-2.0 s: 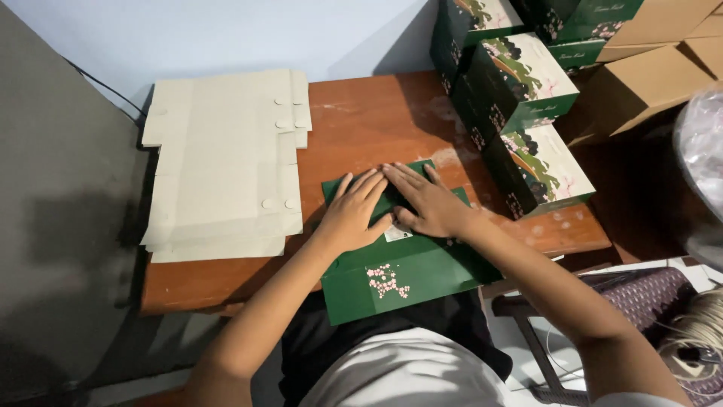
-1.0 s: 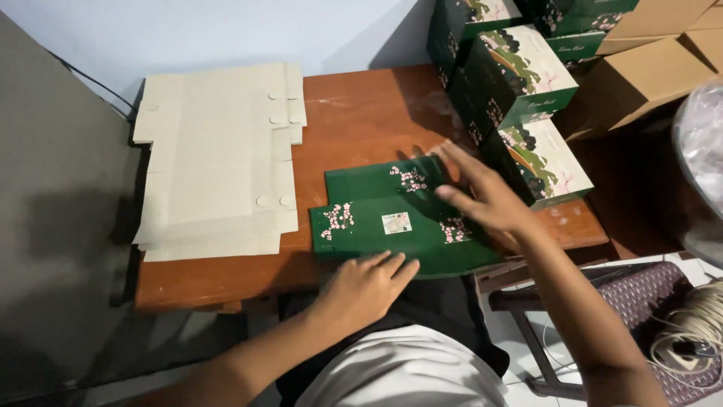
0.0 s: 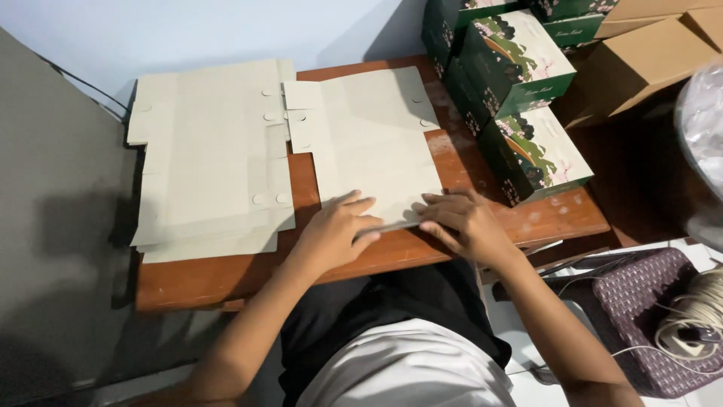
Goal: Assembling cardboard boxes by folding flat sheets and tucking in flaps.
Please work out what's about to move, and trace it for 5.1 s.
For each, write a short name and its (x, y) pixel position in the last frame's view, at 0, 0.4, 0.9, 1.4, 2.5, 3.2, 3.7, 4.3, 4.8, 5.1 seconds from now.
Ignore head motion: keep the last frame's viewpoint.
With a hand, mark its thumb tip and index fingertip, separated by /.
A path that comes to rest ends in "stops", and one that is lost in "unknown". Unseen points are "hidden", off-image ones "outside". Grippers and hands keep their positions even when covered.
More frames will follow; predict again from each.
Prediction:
green printed cardboard box blank with pale inside: (373, 147) (368, 146) (367, 149) (370, 149) (379, 169) (360, 171) (385, 182) (393, 171) (388, 174) (378, 170)
left hand: (380, 236)/(382, 227) (384, 239)/(379, 217) (407, 268)/(396, 220) (364, 243)/(359, 212) (369, 226)/(363, 233) (411, 222)/(397, 193) (369, 136)/(368, 110) (357, 156)/(333, 111) (371, 160)/(355, 148) (420, 238)/(414, 178)
right hand: (418, 226)/(420, 224) (405, 221)/(408, 210) (402, 241)/(400, 224) (424, 224)/(426, 209) (447, 170)/(448, 139) (396, 212)/(399, 166) (400, 189)/(410, 183) (424, 194)/(426, 166) (419, 189)/(419, 192) (416, 191)/(415, 185)

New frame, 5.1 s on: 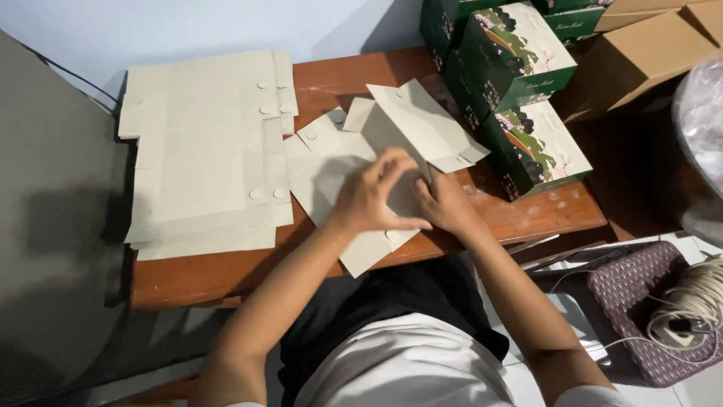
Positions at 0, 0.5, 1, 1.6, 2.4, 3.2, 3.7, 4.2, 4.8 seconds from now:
left hand: (423, 230)/(417, 169) (395, 181)/(405, 165) (402, 204)/(411, 184) (406, 200)/(408, 175) (408, 172)/(408, 172) (389, 186)/(396, 180) (385, 191)/(395, 184) (386, 196)/(396, 186) (388, 195)/(393, 191)
right hand: (418, 183)/(416, 177) (416, 217)/(408, 198) (403, 247)/(397, 213) (409, 184)/(405, 180) (401, 201)/(398, 197) (410, 194)/(408, 196) (410, 194)/(403, 204) (409, 195)/(397, 199) (410, 195)/(395, 199)

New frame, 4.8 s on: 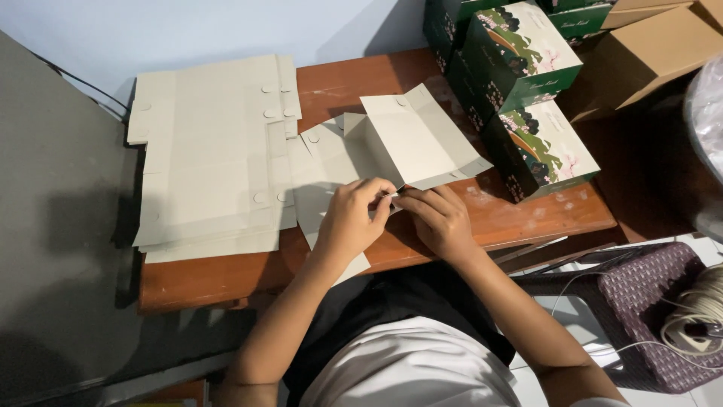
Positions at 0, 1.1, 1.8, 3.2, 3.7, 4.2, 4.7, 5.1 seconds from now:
green printed cardboard box blank with pale inside: (378, 164) (372, 173) (378, 173) (371, 183) (379, 181) (387, 170) (394, 141) (393, 142)
left hand: (388, 197)/(393, 193) (398, 205)/(390, 207) (360, 151)/(351, 153) (341, 133)/(341, 151) (343, 133)/(348, 137) (342, 141)/(344, 151) stops
right hand: (410, 197)/(395, 201) (411, 194)/(403, 193) (428, 198)/(419, 180) (368, 131)/(358, 130) (368, 139)/(359, 137) (365, 145)/(360, 137) (357, 144)/(355, 135) (354, 142)/(353, 135)

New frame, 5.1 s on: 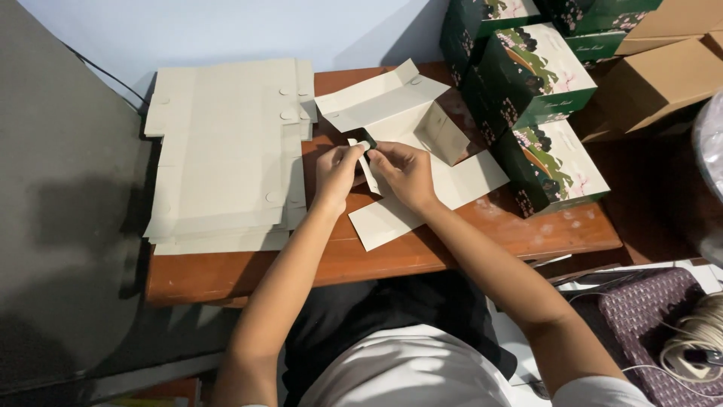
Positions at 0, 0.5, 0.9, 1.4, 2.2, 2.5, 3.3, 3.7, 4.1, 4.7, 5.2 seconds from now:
green printed cardboard box blank with pale inside: (409, 153) (407, 151) (409, 153) (411, 152) (404, 165) (400, 171) (394, 161) (390, 157) (387, 153) (386, 149) (381, 143)
left hand: (362, 149)/(360, 159) (362, 147)/(360, 157) (360, 140)/(359, 156) (362, 156)/(368, 129) (366, 175)/(360, 167) (359, 173)/(350, 166) (384, 261)/(396, 217) (406, 214)/(400, 202) (406, 208)/(388, 195) (406, 213)/(403, 195) (380, 186)/(378, 188)
right hand: (370, 151)/(370, 144) (372, 156)/(371, 153) (376, 145)/(372, 137) (375, 151)/(374, 156) (455, 145)/(468, 126) (443, 178)/(483, 126) (466, 159)/(467, 149) (454, 170)/(457, 155) (459, 160)/(467, 174) (459, 146)/(471, 167) (456, 143)/(464, 149)

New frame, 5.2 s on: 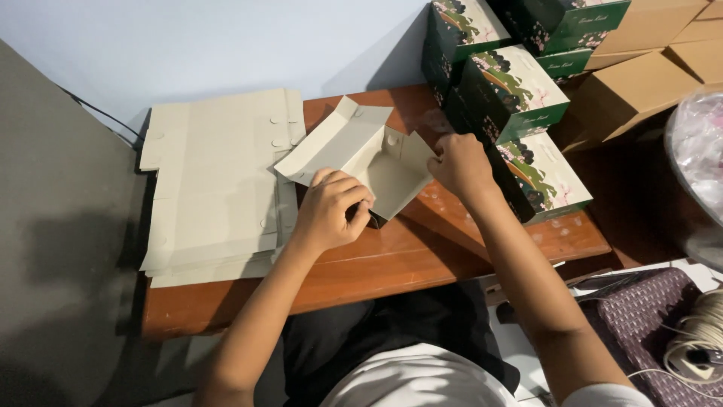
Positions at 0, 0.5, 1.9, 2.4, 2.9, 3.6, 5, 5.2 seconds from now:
green printed cardboard box blank with pale inside: (367, 164) (364, 163) (359, 161) (352, 173) (354, 166) (355, 163) (355, 159) (357, 157)
left hand: (368, 205)/(367, 207) (376, 215)/(371, 201) (348, 201)/(345, 200) (335, 211)/(329, 228) (344, 214)/(342, 223) (372, 203)/(375, 203) (372, 208)/(372, 213) (364, 202)/(363, 219)
right hand: (440, 159)/(448, 164) (429, 158)/(428, 145) (375, 218)/(369, 214) (375, 250)/(370, 248) (373, 238)/(361, 228) (385, 215)/(381, 210) stops

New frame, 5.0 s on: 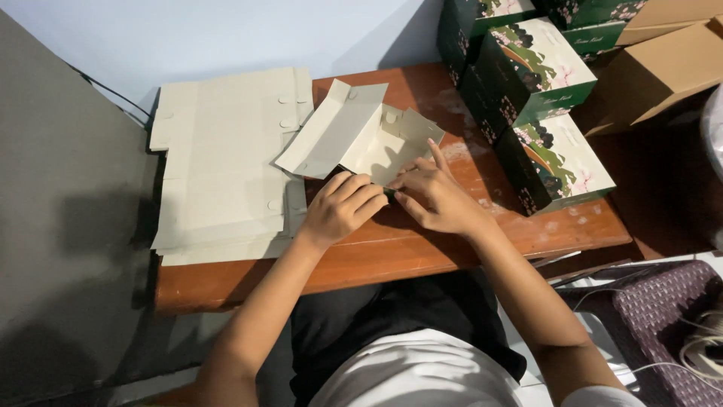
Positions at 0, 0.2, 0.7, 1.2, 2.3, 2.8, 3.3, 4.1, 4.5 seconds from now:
green printed cardboard box blank with pale inside: (367, 141) (369, 138) (370, 141) (369, 140) (363, 143) (357, 152) (357, 154) (351, 164) (373, 178)
left hand: (384, 193)/(383, 198) (376, 186)/(374, 203) (370, 190)/(373, 203) (376, 186)/(371, 200) (382, 190)/(382, 184) (382, 201)/(373, 193) (383, 198)/(378, 199) (384, 208)/(399, 184) (411, 237)/(417, 213)
right hand: (395, 198)/(394, 192) (399, 198)/(396, 191) (395, 199)/(394, 191) (392, 200)/(392, 192) (383, 205)/(386, 198) (389, 204)/(392, 196) (389, 203)/(391, 200) (392, 182)/(405, 164) (415, 150)/(405, 149)

